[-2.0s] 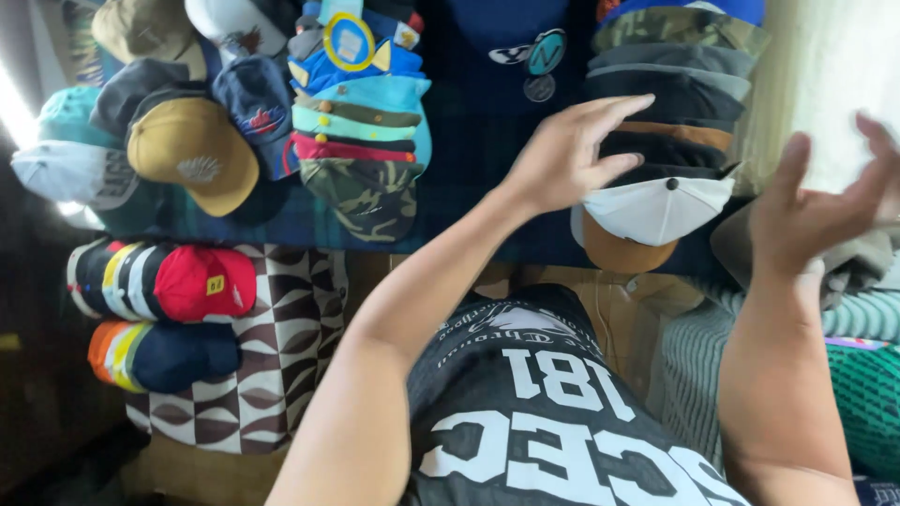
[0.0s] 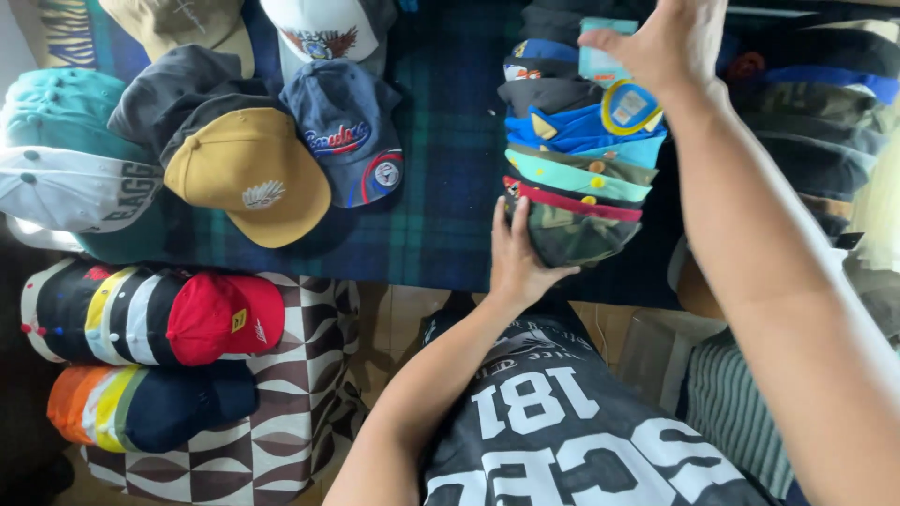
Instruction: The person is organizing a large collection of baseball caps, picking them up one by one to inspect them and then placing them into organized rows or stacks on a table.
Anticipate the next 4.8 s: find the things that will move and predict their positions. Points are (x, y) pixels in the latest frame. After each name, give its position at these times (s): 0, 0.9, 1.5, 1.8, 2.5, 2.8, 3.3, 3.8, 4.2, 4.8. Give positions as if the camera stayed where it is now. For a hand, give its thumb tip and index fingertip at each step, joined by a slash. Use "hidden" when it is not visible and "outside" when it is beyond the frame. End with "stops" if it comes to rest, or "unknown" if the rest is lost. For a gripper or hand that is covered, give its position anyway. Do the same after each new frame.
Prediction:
stack of colorful caps with camouflage front: (579, 157) (597, 192) (597, 208) (588, 206) (579, 172) (588, 134) (577, 137) stops
plain black cap: hidden (631, 43) (590, 21) (602, 71) outside stops
mustard cap nested with dark gray caps: (236, 157) (236, 157) (236, 157) (236, 157) (236, 157) (236, 157) (236, 157) (236, 157) (249, 192) (388, 213)
left hand: (575, 275)/(523, 201) (634, 12)/(619, 21) outside (622, 33)/(617, 38) (545, 223)/(503, 154) (587, 197)/(528, 132) (396, 207)/(355, 183) (203, 136)/(78, 61) (222, 214)/(221, 181) (380, 227)/(401, 163)

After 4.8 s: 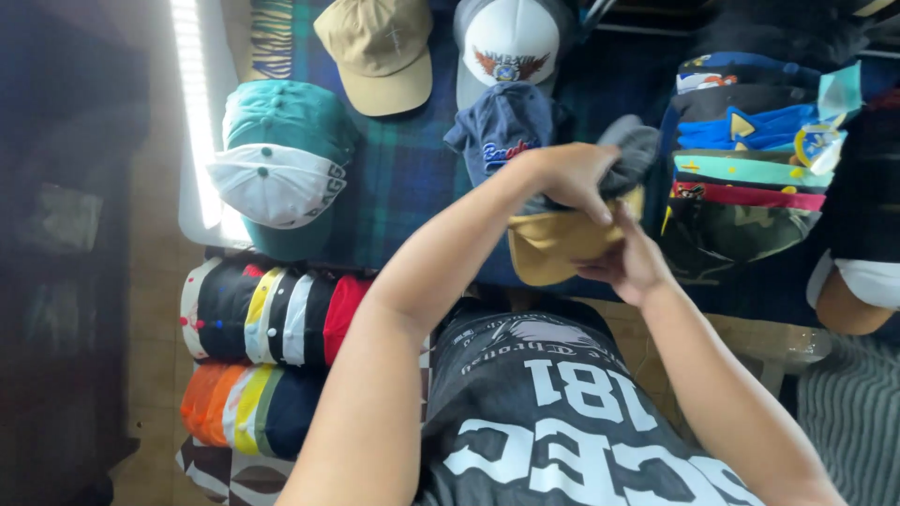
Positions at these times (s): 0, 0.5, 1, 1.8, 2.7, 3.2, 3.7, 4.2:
mustard cap nested with dark gray caps: (579, 218) (547, 206) (609, 123) (602, 119) stops
blue denim cap with red lettering: (503, 129) (596, 136) hidden hidden hidden hidden hidden hidden
white and gray eagle trucker cap: (509, 49) (509, 49) (492, 62) (505, 115) (555, 253) (610, 177) stops
black cap with orange logo: hidden hidden hidden (514, 61) (420, 126) (461, 102) (510, 52) (510, 52)
left hand: (606, 226)/(612, 171) (579, 184)/(566, 151) (575, 18)/outside (499, 147)/(498, 105) (407, 125)/(411, 108) (472, 81)/(497, 84) (490, 225)/(481, 180) (507, 309)/(490, 266)
right hand: (619, 205)/(597, 218) (564, 197)/(569, 203) (616, 165)/(662, 153) (570, 203)/(585, 167) (562, 277)/(585, 244) (583, 197)/(598, 154) (537, 232)/(535, 214) (554, 293)/(524, 245)

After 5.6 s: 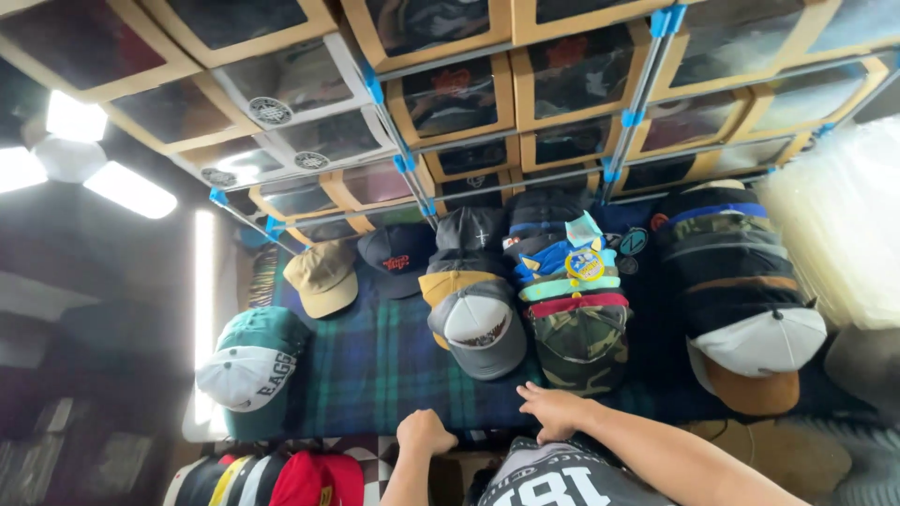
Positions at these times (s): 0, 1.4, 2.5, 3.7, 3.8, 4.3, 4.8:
white revolver cap with tan brim: (757, 354) (757, 354) (754, 325) (735, 366) (732, 361) (659, 345) (627, 382)
left hand: (446, 442)/(435, 439) (457, 451)/(433, 423) (759, 370)/(774, 366) (684, 375)/(710, 381) (683, 370)/(705, 374) (611, 352)/(632, 353) (629, 400)/(621, 367)
right hand: (541, 445)/(521, 408) (622, 503)/(626, 482) outside (801, 438)/(800, 427) (795, 449)/(794, 438) (697, 447)/(739, 471) (670, 415)/(676, 413)

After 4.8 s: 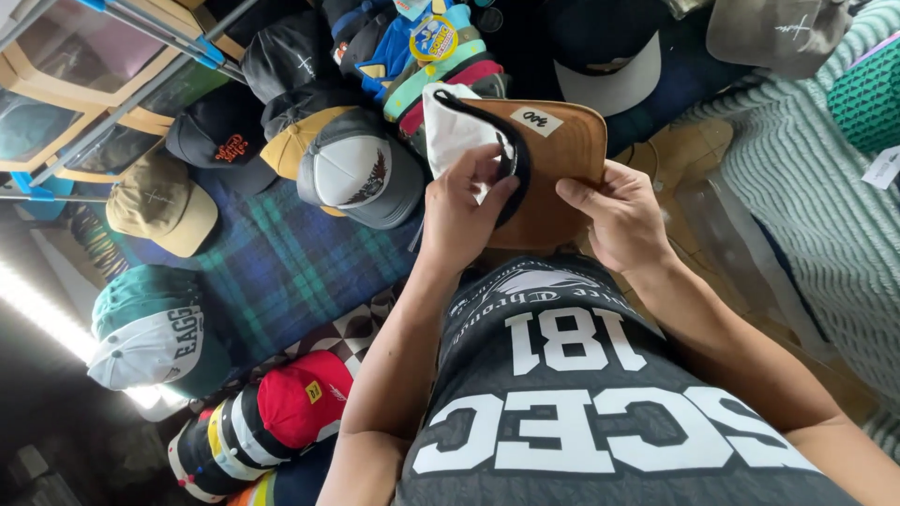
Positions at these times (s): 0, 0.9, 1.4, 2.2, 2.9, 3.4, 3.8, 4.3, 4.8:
white revolver cap with tan brim: (509, 162) (484, 150) (498, 139) (495, 171) (474, 146) (411, 141) (527, 118) (618, 55) (621, 50)
left hand: (512, 182)/(493, 150) (363, 162)/(351, 147) (535, 185)/(502, 151) (417, 177)/(436, 127) (373, 183)/(357, 130) (338, 170)/(397, 155) (498, 158)/(500, 149) (559, 178)/(546, 167) (559, 196)/(544, 186)
right hand: (554, 178)/(559, 173) (570, 164)/(577, 150) (560, 182)/(563, 165) (557, 208)/(537, 186) (531, 189)/(525, 167) (460, 219)/(445, 191) (582, 179)/(598, 140) (634, 95)/(674, 67) (634, 101)/(664, 74)

